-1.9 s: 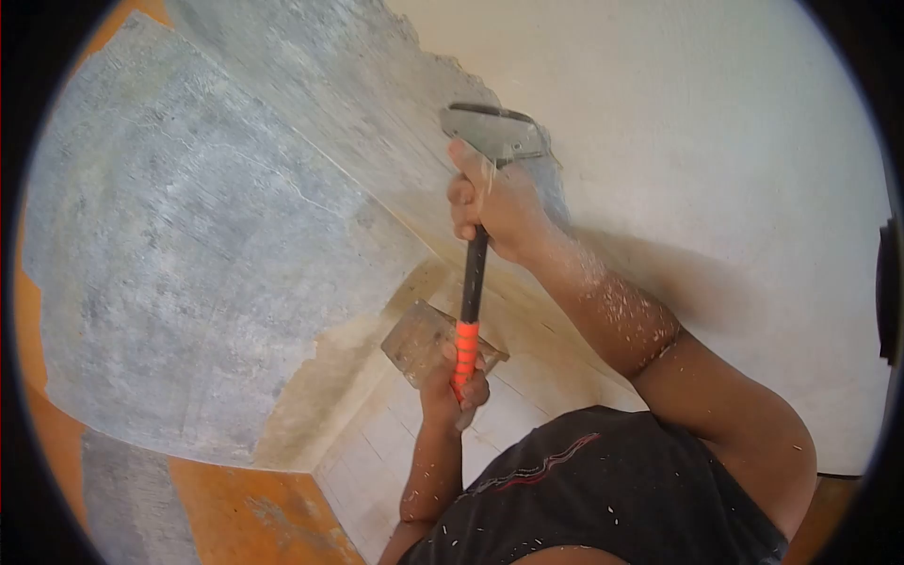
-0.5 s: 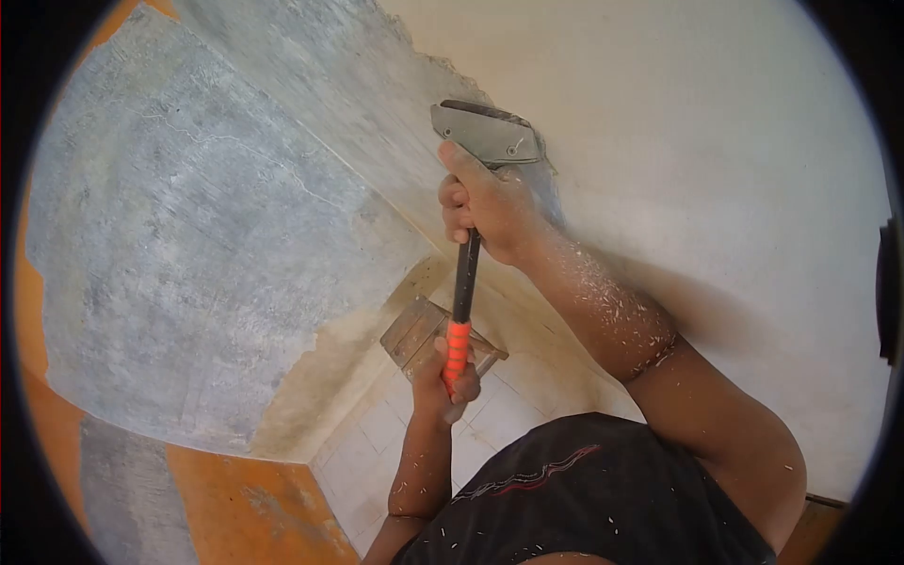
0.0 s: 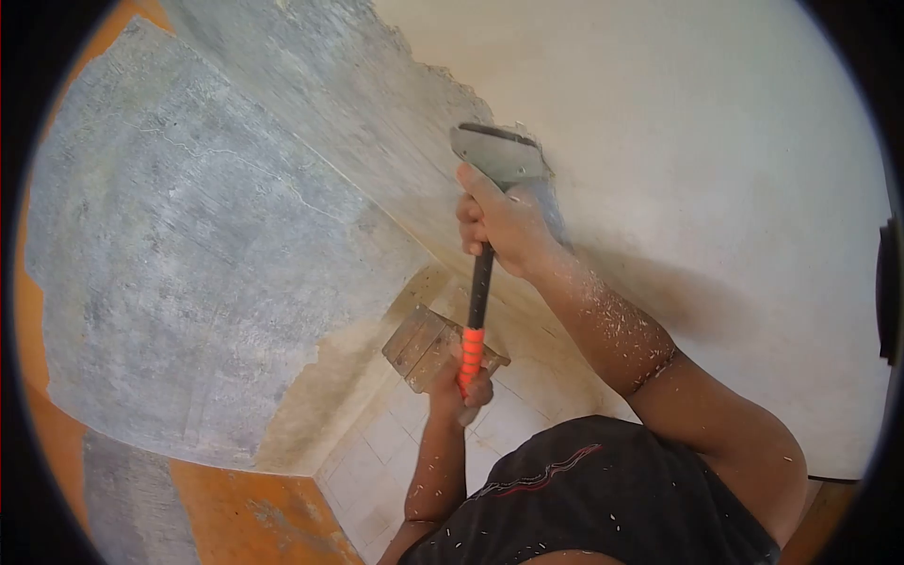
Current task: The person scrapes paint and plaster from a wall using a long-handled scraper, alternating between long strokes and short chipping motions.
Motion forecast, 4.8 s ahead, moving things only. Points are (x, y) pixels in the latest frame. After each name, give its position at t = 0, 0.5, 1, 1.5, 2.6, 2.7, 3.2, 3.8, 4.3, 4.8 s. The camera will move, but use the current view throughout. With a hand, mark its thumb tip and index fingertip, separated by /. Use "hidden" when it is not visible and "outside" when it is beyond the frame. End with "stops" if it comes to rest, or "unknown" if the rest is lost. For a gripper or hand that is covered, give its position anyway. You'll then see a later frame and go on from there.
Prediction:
long-handled scraper with orange grip: (483, 263) (499, 273) (506, 286) (500, 280) (500, 274) (501, 277) (464, 241) (464, 249) (435, 212) (446, 229)
left hand: (446, 348)/(481, 361) (467, 356)/(498, 368) (476, 359)/(503, 375) (472, 354)/(501, 372) (473, 352)/(504, 372) (478, 353)/(508, 373) (432, 331)/(469, 351) (429, 331)/(467, 350) (412, 319)/(451, 339) (401, 327)/(445, 346)
right hand: (462, 173)/(477, 203) (472, 197)/(490, 222) (477, 201)/(495, 228) (480, 191)/(488, 219) (474, 178)/(481, 209) (472, 177)/(479, 208) (435, 134)/(446, 169) (433, 141)/(444, 166) (396, 96)/(417, 129) (420, 123)/(440, 154)

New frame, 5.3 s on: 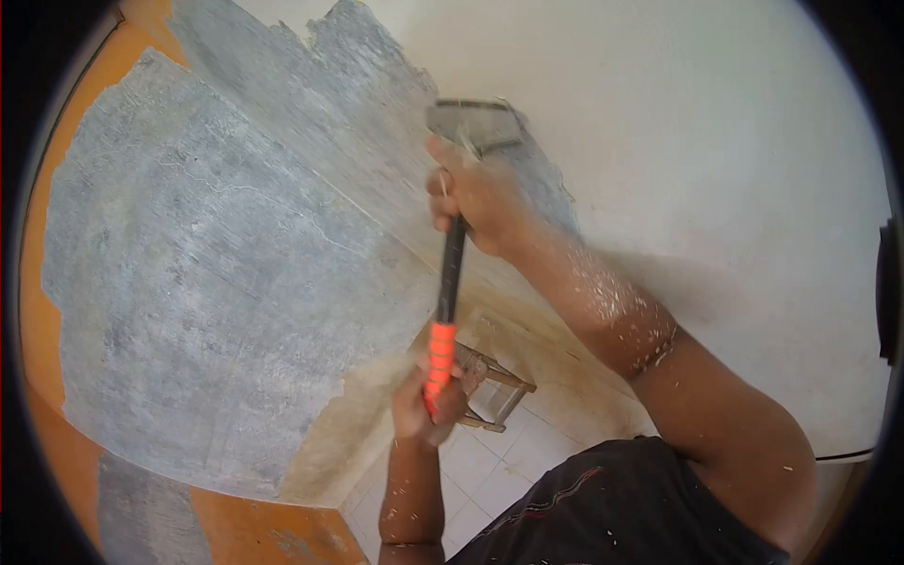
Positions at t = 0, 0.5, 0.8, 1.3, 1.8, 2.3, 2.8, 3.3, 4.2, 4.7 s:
long-handled scraper with orange grip: (452, 258) (435, 207) (523, 304) (500, 298) (509, 299) (490, 284) (481, 276) (506, 285) (455, 250) (447, 277)
left hand: (410, 353)/(449, 365) (413, 319)/(458, 334) (498, 377)/(526, 389) (476, 377)/(507, 393) (493, 375)/(523, 384) (461, 361)/(496, 371) (465, 361)/(496, 374) (489, 362)/(518, 377) (433, 347)/(473, 359) (406, 392)/(458, 348)
right hand: (432, 140)/(446, 170) (391, 72)/(411, 114) (488, 206)/(501, 231) (473, 199)/(483, 210) (473, 198)/(488, 222) (456, 183)/(466, 206) (447, 179)/(460, 197) (464, 213)/(469, 212) (417, 141)/(428, 168) (421, 160)/(428, 182)

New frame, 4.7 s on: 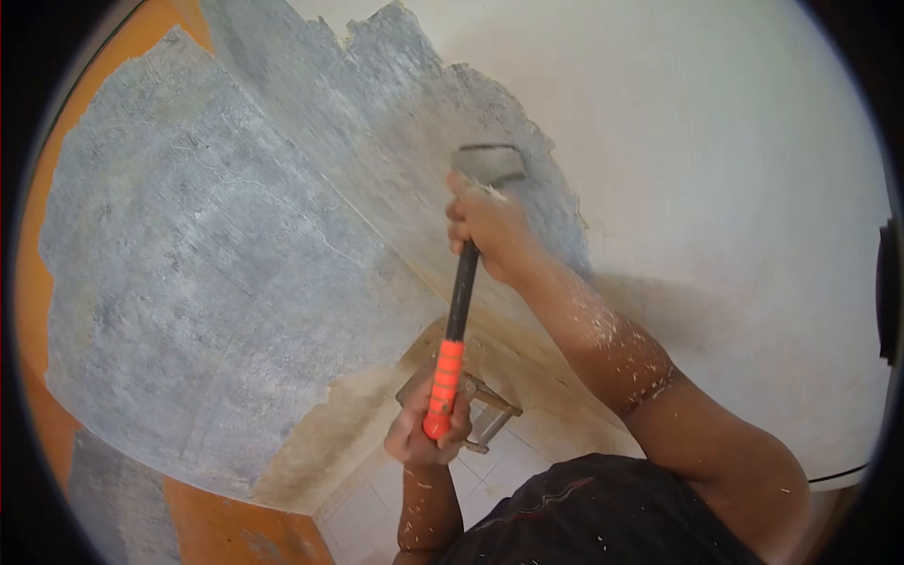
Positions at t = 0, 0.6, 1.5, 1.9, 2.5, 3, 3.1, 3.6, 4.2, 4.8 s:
long-handled scraper with orange grip: (462, 291) (468, 251) (449, 269) (439, 269) (402, 226) (425, 222) (444, 245) (447, 237) (403, 232) (403, 230)
left hand: (411, 402)/(464, 363) (413, 361)/(451, 324) (368, 368)/(430, 353) (348, 373)/(416, 357) (313, 330)/(377, 337) (354, 327)/(415, 338) (367, 350)/(431, 362) (384, 341)/(443, 339) (311, 347)/(377, 347) (308, 346)/(387, 345)
right hand: (448, 174)/(451, 197) (445, 138)/(451, 160) (433, 162)/(444, 174) (426, 154)/(437, 162) (390, 101)/(404, 114) (403, 100)/(418, 115) (421, 116)/(435, 133) (415, 115)/(427, 128) (389, 94)/(399, 106) (391, 101)/(399, 110)

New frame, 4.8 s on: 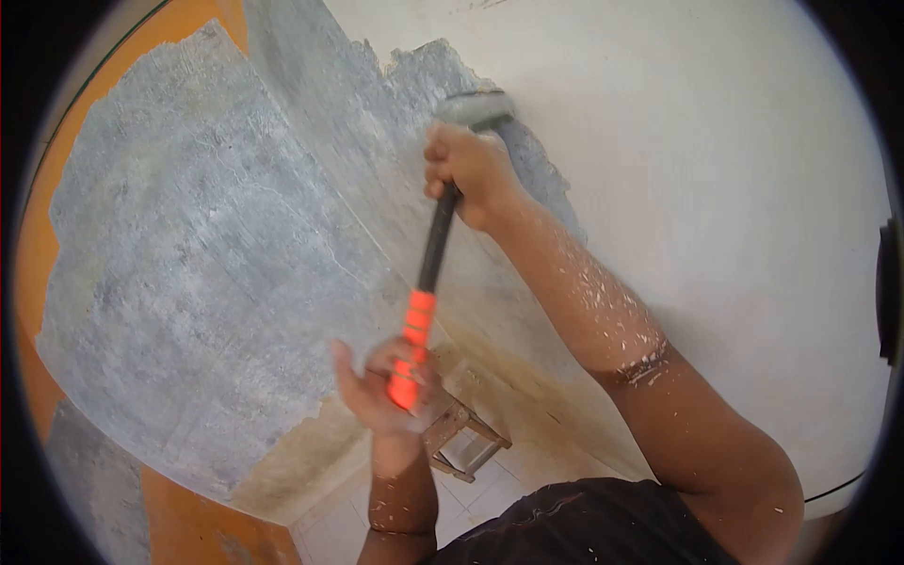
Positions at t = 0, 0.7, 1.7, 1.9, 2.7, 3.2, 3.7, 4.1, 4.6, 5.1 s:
long-handled scraper with orange grip: (434, 250) (446, 259) (411, 235) (438, 230) (453, 249) (465, 239) (453, 244) (449, 231) (452, 240) (451, 193)
left hand: (329, 348)/(408, 353) (358, 351)/(419, 360) (312, 328)/(381, 331) (362, 330)/(433, 334) (415, 357)/(446, 349) (464, 360)/(456, 334) (439, 378)/(432, 331) (441, 368)/(436, 341) (443, 374)/(426, 368) (464, 328)/(435, 324)
right hand: (432, 133)/(439, 142) (437, 133)/(447, 141) (417, 111)/(417, 114) (422, 116)/(423, 120) (438, 138)/(447, 147) (464, 166)/(469, 174) (482, 190)/(467, 178) (460, 177)/(466, 168) (460, 186)/(468, 177) (458, 151)/(458, 144)

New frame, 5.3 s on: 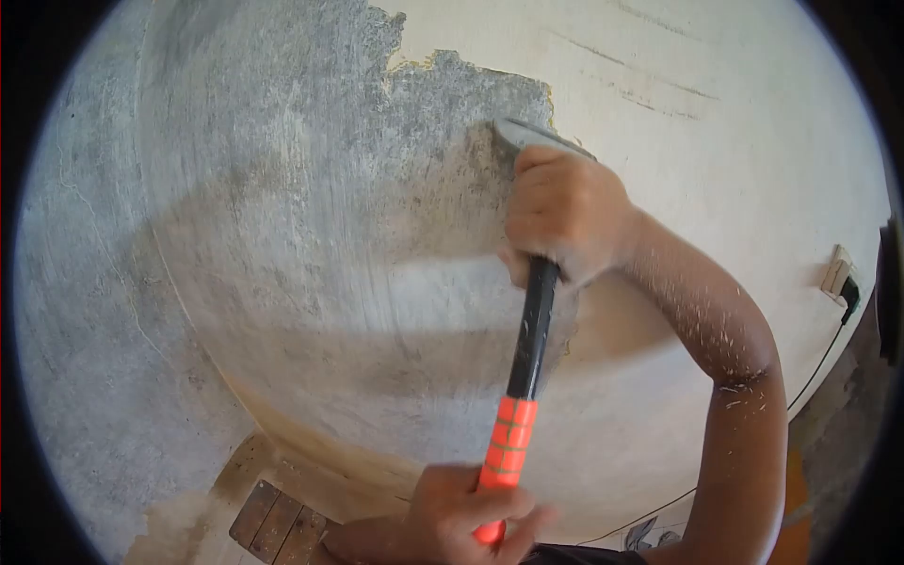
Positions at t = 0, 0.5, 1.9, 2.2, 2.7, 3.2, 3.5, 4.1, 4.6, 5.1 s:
long-handled scraper with orange grip: (534, 331) (529, 351) (522, 345) (523, 350) (519, 358) (517, 288) (499, 388) (468, 456) (466, 467) (467, 488)
left hand: (562, 520)/(533, 521) (539, 527)/(506, 533) (526, 514)/(502, 524) (524, 502)/(508, 508) (535, 531)/(504, 535) (528, 449)/(502, 460) (485, 523)/(471, 510) (442, 518)/(431, 517) (444, 518)/(430, 527) (456, 528)/(439, 531)
right hand: (524, 254)/(551, 250) (522, 266)/(546, 259) (499, 264)/(537, 246) (500, 262)/(540, 241) (497, 279)/(531, 250) (492, 226)/(526, 203) (495, 346)/(519, 336) (485, 450)/(516, 417) (495, 439)/(490, 436) (502, 448)/(480, 462)

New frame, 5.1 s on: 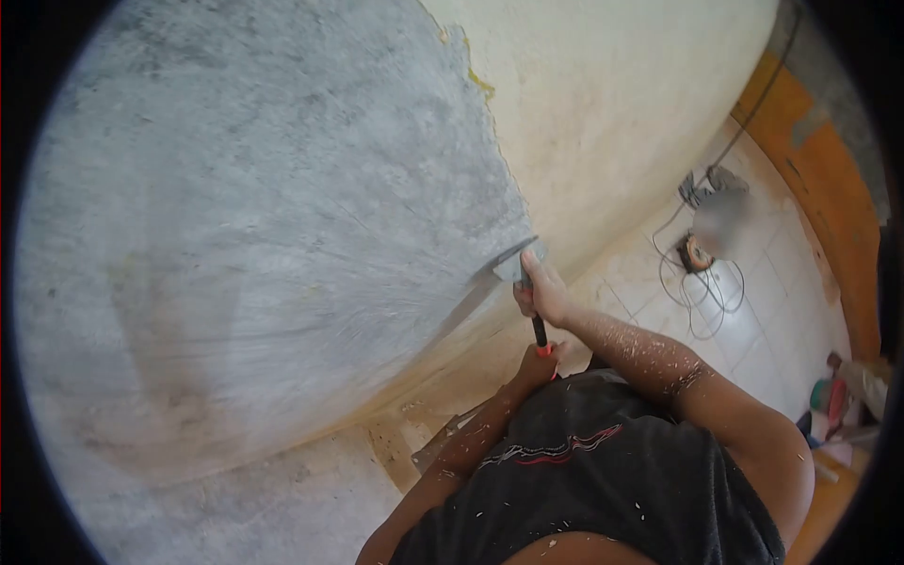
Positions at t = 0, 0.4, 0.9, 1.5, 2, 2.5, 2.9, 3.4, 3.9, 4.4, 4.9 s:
long-handled scraper with orange grip: (537, 312) (538, 311) (557, 302) (576, 299) (572, 309) (569, 291) (571, 289) (581, 304) (562, 289) (562, 290) (579, 300)
left hand: (566, 345)/(556, 363) (566, 344)/(558, 360) (588, 339)/(577, 358) (602, 331)/(603, 353) (606, 327)/(616, 347) (605, 314)/(614, 333) (607, 308)/(615, 328) (618, 326)/(623, 341) (603, 306)/(609, 327) (600, 312)/(606, 332) (617, 324)/(617, 343)
right hand: (527, 252)/(523, 287) (529, 243)/(524, 280) (549, 231)/(545, 269) (560, 255)/(562, 279) (537, 269)/(560, 290) (537, 248)/(561, 270) (539, 251)/(558, 269) (547, 267)/(563, 285) (529, 256)/(549, 277) (529, 254)/(550, 274) (541, 257)/(564, 276)

